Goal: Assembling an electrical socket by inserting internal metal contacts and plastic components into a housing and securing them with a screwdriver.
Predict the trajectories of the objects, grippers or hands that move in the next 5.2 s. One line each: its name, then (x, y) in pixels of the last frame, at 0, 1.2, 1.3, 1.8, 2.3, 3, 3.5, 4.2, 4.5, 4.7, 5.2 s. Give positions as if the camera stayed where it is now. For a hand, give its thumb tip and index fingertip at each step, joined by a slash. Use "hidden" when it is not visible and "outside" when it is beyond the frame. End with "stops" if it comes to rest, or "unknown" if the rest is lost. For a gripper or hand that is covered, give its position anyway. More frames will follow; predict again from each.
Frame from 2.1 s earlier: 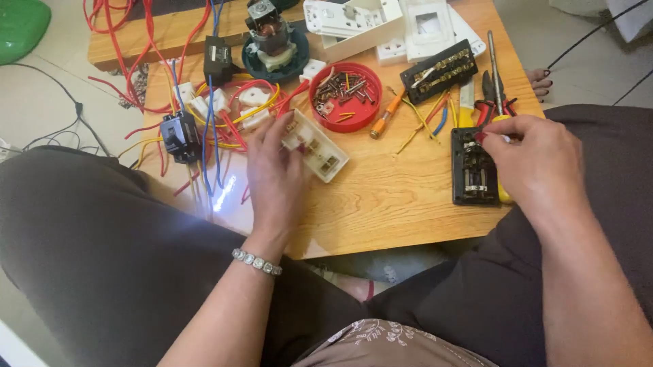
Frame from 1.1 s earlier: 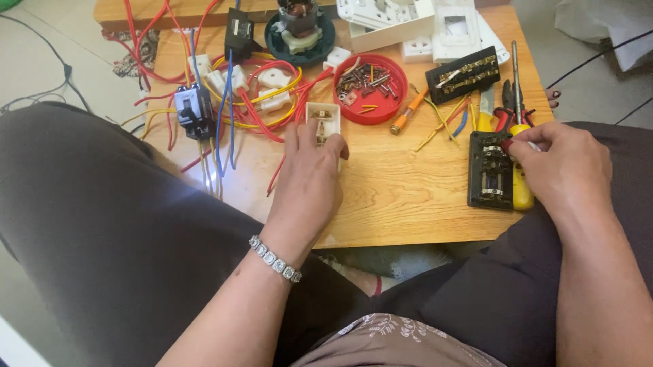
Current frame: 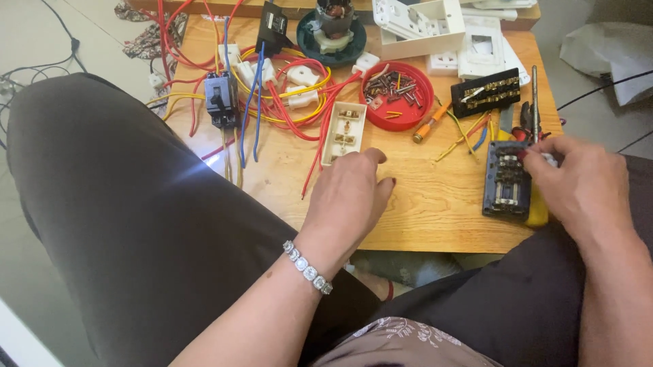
black socket base with metal contacts: (507, 180) (399, 177) (400, 177) (401, 175) (401, 171) stops
small white wad of tissue: (549, 159) (409, 158) (410, 156) (410, 148) (411, 153) (411, 146) (418, 148) (412, 141) (414, 169) (415, 140) (414, 170)
left hand: (386, 182)/(377, 160) (405, 214)/(381, 149) (407, 215)/(381, 148) (405, 214)/(383, 148) (406, 210)/(383, 143) stops
right hand: (534, 158)/(543, 159) (420, 159)/(427, 145) (417, 152)/(417, 146) (422, 150)/(417, 144) (422, 154)/(418, 153) (421, 149)/(417, 143) (431, 149)/(429, 138) (423, 147)/(419, 138) (427, 176)/(426, 171) (423, 146)/(424, 141) (423, 176)/(422, 173)

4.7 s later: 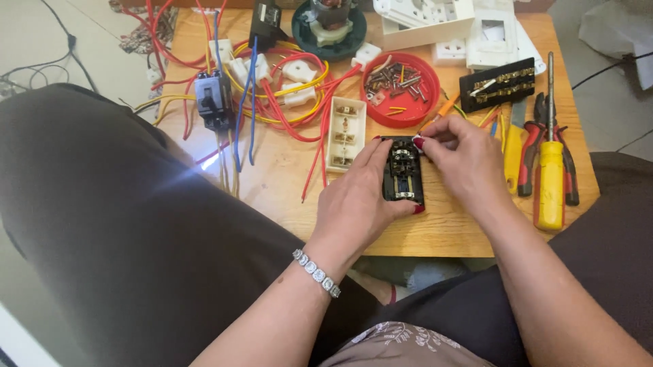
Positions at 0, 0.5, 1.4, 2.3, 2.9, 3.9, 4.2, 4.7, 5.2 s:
small white wad of tissue: (417, 140) (416, 171) (417, 183) (447, 183) (436, 190) (457, 175) (448, 161) (441, 164) (424, 177)
left hand: (409, 213)/(388, 142) (409, 211)/(385, 141) (413, 207)/(382, 140) (399, 227)/(411, 154) (412, 202)/(391, 158) (411, 196)/(381, 156) (408, 205)/(389, 155) stops
right hand: (426, 145)/(427, 140) (426, 177)/(425, 173) (431, 190)/(428, 184) (455, 185)/(454, 179) (447, 190)/(446, 190) (464, 178)/(467, 168) (453, 163)/(458, 158) (449, 165)/(451, 157) (429, 180)/(428, 172)

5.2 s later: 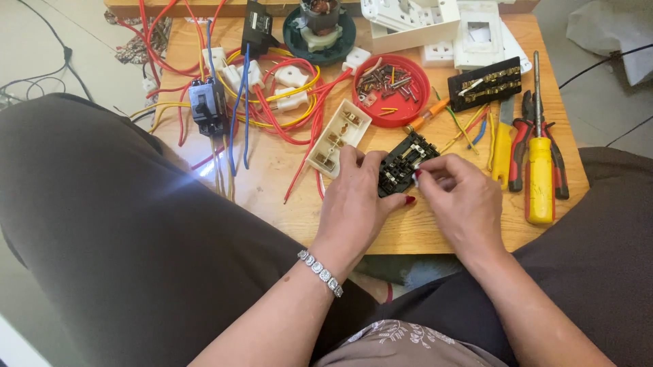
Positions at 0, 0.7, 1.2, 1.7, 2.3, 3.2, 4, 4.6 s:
small white wad of tissue: (417, 176) (436, 159) (436, 156) (432, 156) (419, 160) (432, 164) (425, 173) (412, 187)
right hand: (423, 180)/(421, 171) (441, 169)/(443, 159) (445, 163)/(447, 155) (440, 165)/(439, 158) (428, 169)/(424, 161) (445, 168)/(446, 157) (433, 180)/(432, 172) (420, 196)/(421, 191)

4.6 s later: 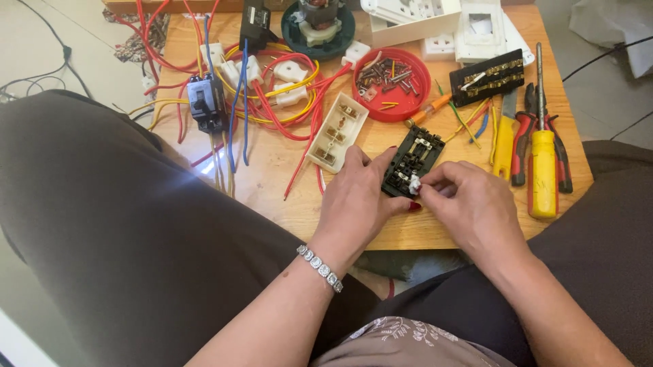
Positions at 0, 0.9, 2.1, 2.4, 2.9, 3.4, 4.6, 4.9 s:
small white wad of tissue: (415, 185) (433, 169) (433, 169) (433, 167) (438, 166) (432, 173) (430, 177) (419, 191)
right hand: (423, 194)/(424, 188) (448, 175)/(444, 164) (444, 172)/(442, 160) (441, 187)/(443, 159) (445, 169)/(448, 163) (444, 173)/(440, 162) (437, 185)/(439, 177) (427, 196)/(429, 188)

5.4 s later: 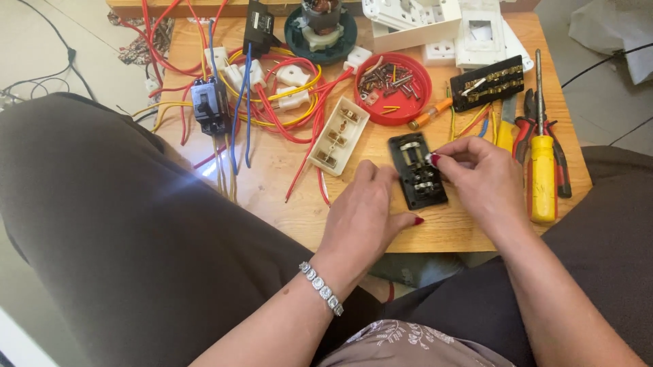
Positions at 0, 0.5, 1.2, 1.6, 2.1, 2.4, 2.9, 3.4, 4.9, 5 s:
black socket base with metal contacts: (417, 170) (403, 166) (403, 173) (404, 179) (406, 173) (408, 173) (406, 169) (412, 167) stops
small white wad of tissue: (431, 159) (436, 187) (441, 184) (442, 183) (440, 176) (440, 164) (440, 175) (411, 182) (431, 163) (420, 172)
left hand: (415, 226)/(392, 177) (418, 211)/(400, 153) (413, 206)/(400, 151) (414, 201)/(389, 155) (404, 193)/(385, 154) (403, 192)/(390, 153) (407, 193)/(383, 152) (402, 198)/(383, 152) stops
right hand: (437, 165)/(438, 155) (444, 196)/(444, 188) (447, 187)/(452, 177) (449, 196)/(449, 181) (448, 184)/(449, 175) (450, 167)/(448, 165) (444, 184)/(446, 178) (414, 190)/(413, 185) (441, 175)/(439, 165) (429, 183)/(427, 174)

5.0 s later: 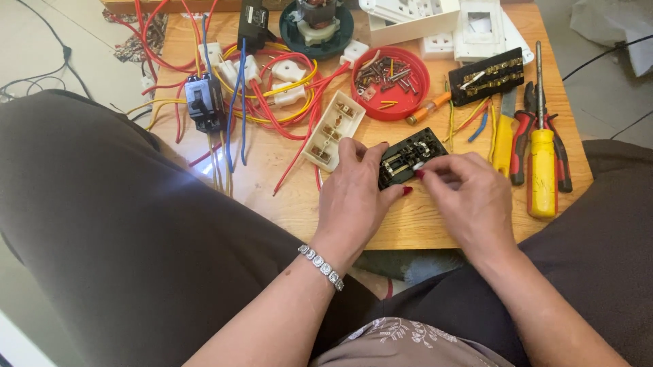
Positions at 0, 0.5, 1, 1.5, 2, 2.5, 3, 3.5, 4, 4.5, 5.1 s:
small white wad of tissue: (418, 167) (427, 162) (444, 155) (444, 157) (428, 164) (408, 174) (436, 163) (420, 170) (427, 158) (432, 158) (438, 150)
right hand: (427, 178)/(425, 169) (441, 170)/(436, 163) (455, 163)/(449, 155) (453, 166)/(449, 159) (440, 173)/(434, 168) (420, 182)/(414, 175) (449, 167)/(445, 158) (425, 181)/(429, 163) (434, 169)/(434, 163) (441, 164)/(442, 160) (444, 162)/(446, 160)

